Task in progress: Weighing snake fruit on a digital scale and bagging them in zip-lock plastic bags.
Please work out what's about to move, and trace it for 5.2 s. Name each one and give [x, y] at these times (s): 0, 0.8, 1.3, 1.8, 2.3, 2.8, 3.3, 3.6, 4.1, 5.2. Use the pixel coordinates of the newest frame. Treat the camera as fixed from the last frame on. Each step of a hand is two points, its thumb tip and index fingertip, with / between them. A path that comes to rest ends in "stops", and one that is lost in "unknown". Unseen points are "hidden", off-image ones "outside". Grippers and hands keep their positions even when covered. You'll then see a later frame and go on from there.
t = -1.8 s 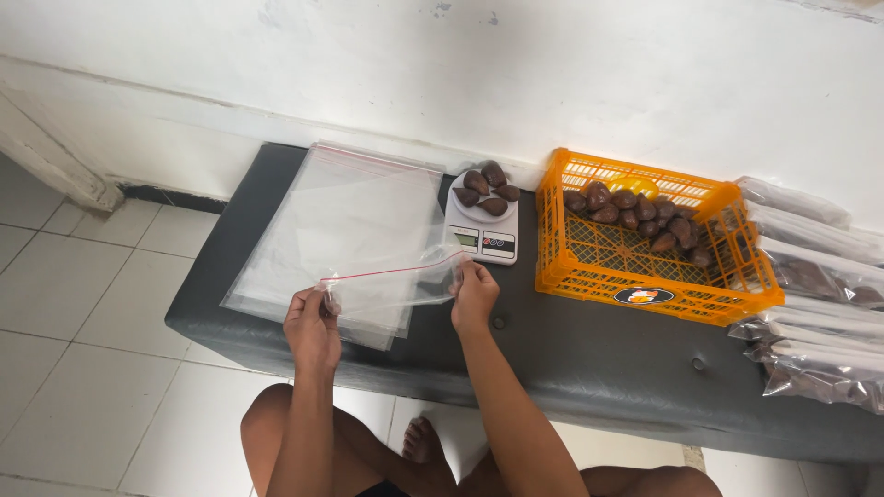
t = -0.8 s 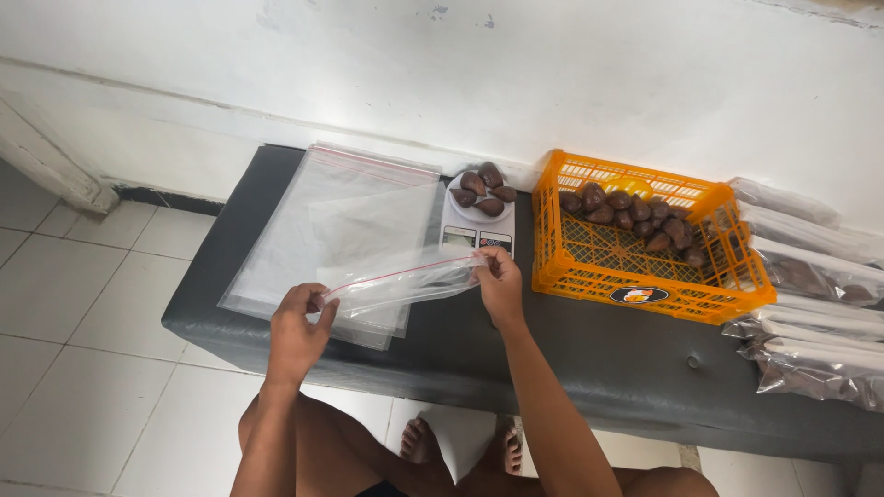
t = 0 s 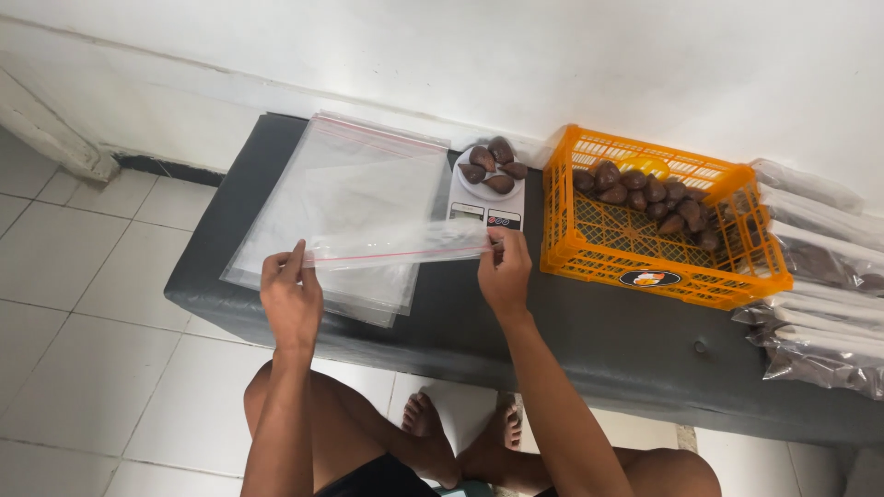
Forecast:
clear zip-lock bag: [398, 246] [405, 254] [410, 262] [406, 249] [405, 263] [412, 271] [412, 251] [415, 249] [417, 262] [427, 247]
left hand: [305, 263]/[305, 245] [320, 275]/[316, 267] [325, 260]/[321, 265] [321, 264]/[318, 250] [325, 281]/[321, 275] [339, 283]/[339, 283] [340, 268]/[329, 258] [333, 268]/[329, 248] [337, 272]/[334, 270] [336, 267]/[330, 247]
right hand: [493, 242]/[487, 233] [489, 251]/[492, 239] [500, 236]/[499, 244] [496, 248]/[494, 237] [487, 256]/[488, 245] [486, 256]/[478, 258] [499, 250]/[499, 241] [510, 250]/[506, 237] [499, 255]/[504, 245] [520, 253]/[516, 235]

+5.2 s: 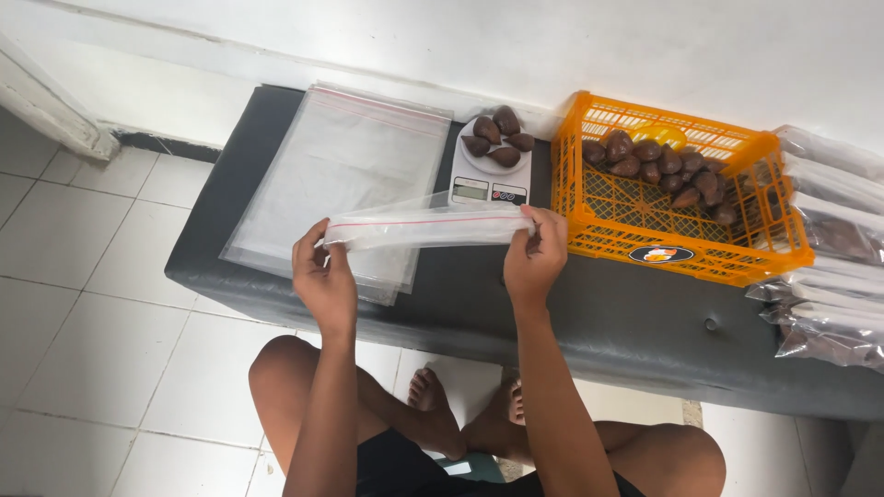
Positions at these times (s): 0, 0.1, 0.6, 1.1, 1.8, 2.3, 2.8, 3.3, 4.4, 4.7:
clear zip-lock bag: [430, 225] [427, 224] [436, 236] [428, 241] [438, 222] [437, 235] [443, 239] [448, 220] [456, 250] [466, 239]
left hand: [336, 246]/[329, 225] [333, 243]/[326, 224] [356, 243]/[354, 241] [323, 252]/[319, 256] [344, 243]/[338, 218] [352, 244]/[349, 238] [338, 243]/[334, 242] [352, 230]/[339, 213] [370, 253]/[364, 244] [372, 246]/[364, 230]
right hand: [528, 230]/[523, 211] [527, 230]/[527, 209] [518, 219]/[518, 216] [533, 228]/[527, 230] [527, 231]/[538, 208] [525, 223]/[528, 212] [553, 230]/[552, 233] [542, 231]/[553, 207] [552, 257]/[547, 246] [570, 257]/[580, 232]

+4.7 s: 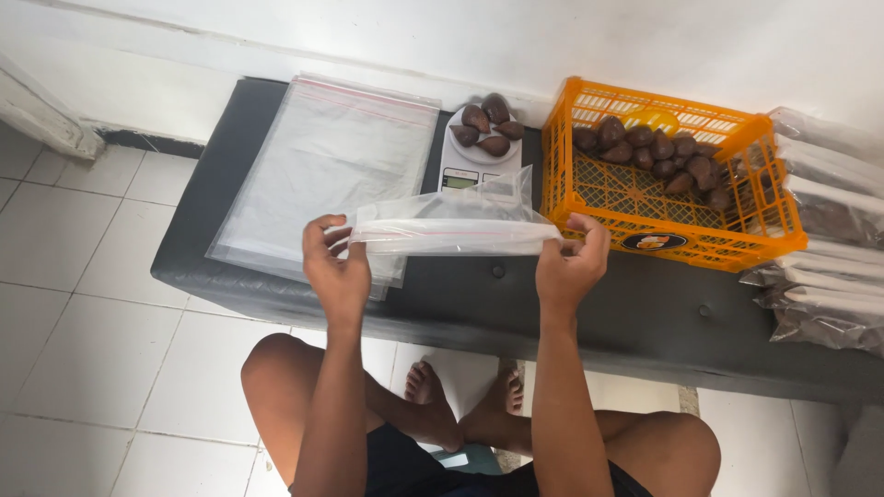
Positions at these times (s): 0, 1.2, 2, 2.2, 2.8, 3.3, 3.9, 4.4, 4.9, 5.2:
clear zip-lock bag: [453, 229] [488, 264] [480, 281] [481, 271] [477, 258] [478, 256] [486, 261] [483, 255] [488, 247] [485, 246]
left hand: [358, 240]/[349, 223] [461, 271]/[457, 260] [460, 319]/[479, 269] [470, 288]/[478, 265] [457, 280]/[468, 244] [456, 265]/[456, 257] [470, 252]/[470, 255] [453, 247]/[451, 252] [483, 185]/[491, 190] [453, 187]/[467, 174]
right hand: [559, 244]/[569, 218] [562, 265]/[560, 274] [506, 312]/[495, 249] [501, 284]/[494, 249] [498, 296]/[486, 231] [493, 269]/[493, 249] [504, 228]/[500, 225] [516, 276]/[491, 221] [521, 228]/[518, 218] [536, 213]/[530, 209]

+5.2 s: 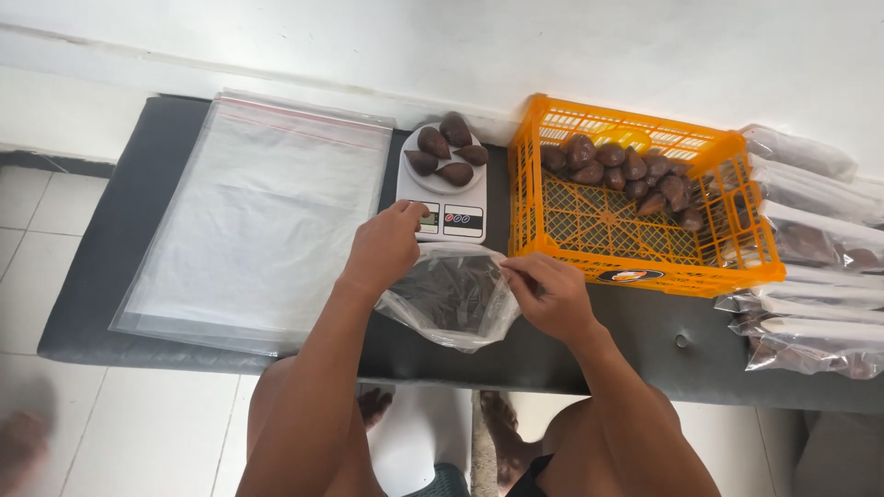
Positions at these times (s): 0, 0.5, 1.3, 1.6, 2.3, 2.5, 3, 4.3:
brown snake fruit: [456, 174] [450, 171] [509, 263] [465, 292] [418, 296] stops
brown snake fruit: [472, 155] [472, 155] [472, 155] [472, 155] [472, 155] [472, 155] [472, 155] [458, 177]
left hand: [409, 229]/[424, 212] [396, 232]/[408, 209] [430, 215]/[427, 225] [420, 272]/[385, 244] [411, 257]/[387, 262] [414, 243]/[386, 248] [426, 238]/[420, 235] [415, 233]/[411, 214]
right hand: [504, 267]/[497, 263] [456, 176]/[461, 156] [513, 263]/[515, 251] [466, 310]/[469, 282] [437, 302]/[427, 284] [460, 288]/[455, 268] [584, 252]/[580, 252] [464, 193]/[459, 157]

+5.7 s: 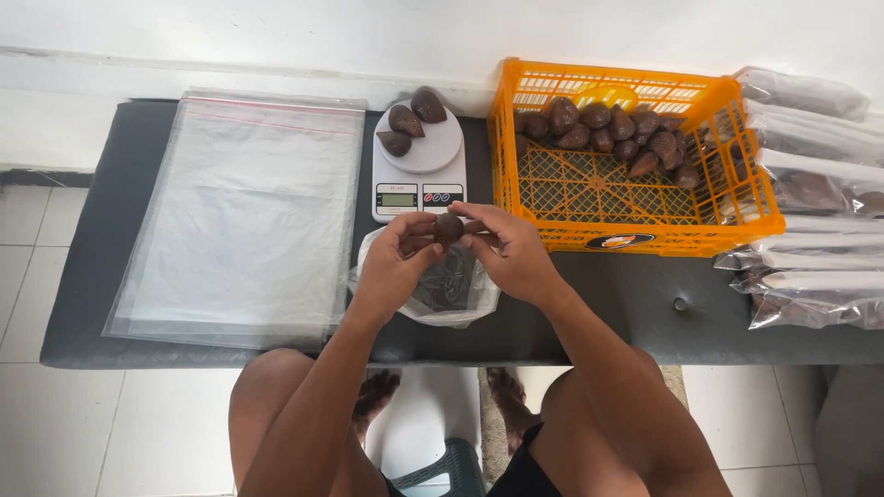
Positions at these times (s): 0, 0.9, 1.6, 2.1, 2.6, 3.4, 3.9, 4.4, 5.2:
brown snake fruit: [447, 228] [441, 264] [414, 257] [398, 260] stops
brown snake fruit: [395, 142] [395, 142] [395, 142] [395, 142] [395, 142] [409, 160] [453, 269] [446, 262] [451, 247]
left hand: [440, 248]/[434, 215] [375, 251]/[376, 223] [381, 238]/[364, 234] [370, 220]/[363, 211] [370, 194]/[385, 193] [381, 204]/[389, 191] [448, 277]/[450, 253] [439, 280]/[445, 250] [442, 266]/[437, 240]
right hand: [463, 237]/[454, 204] [445, 278]/[436, 264] [423, 266]/[414, 252] [492, 242]/[484, 229] [459, 147]/[450, 166] [417, 179]/[410, 146] [466, 281]/[453, 254] [465, 279]/[467, 240] [467, 251]/[466, 231]

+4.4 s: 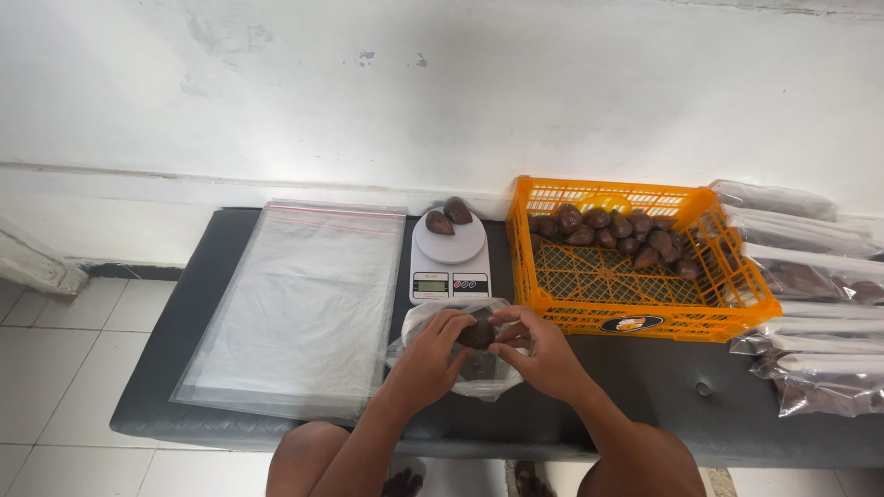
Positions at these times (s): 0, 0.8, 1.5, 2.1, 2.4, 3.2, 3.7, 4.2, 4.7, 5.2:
brown snake fruit: [477, 334] [480, 321] [469, 345] [455, 333] [455, 333] [455, 333] hidden hidden hidden hidden
brown snake fruit: [439, 222] [439, 222] [439, 222] [439, 222] [439, 222] [444, 236] [482, 308] [496, 329] [480, 323] [477, 326]
left hand: [471, 348]/[475, 322] [473, 337]/[468, 314] [389, 313]/[409, 295] [392, 306]/[415, 286] [384, 302]/[396, 278] [407, 300]/[416, 286] [465, 320]/[462, 312] [486, 336]/[478, 322] [478, 338]/[468, 312] [490, 340]/[477, 328]
right hand: [493, 351]/[494, 316] [494, 326]/[493, 309] [473, 346]/[478, 333] [471, 323]/[471, 319] [463, 259]/[463, 252] [440, 251]/[442, 228] [482, 318]/[480, 292] [507, 341]/[495, 313] [520, 334]/[538, 346] [519, 335]/[527, 347]

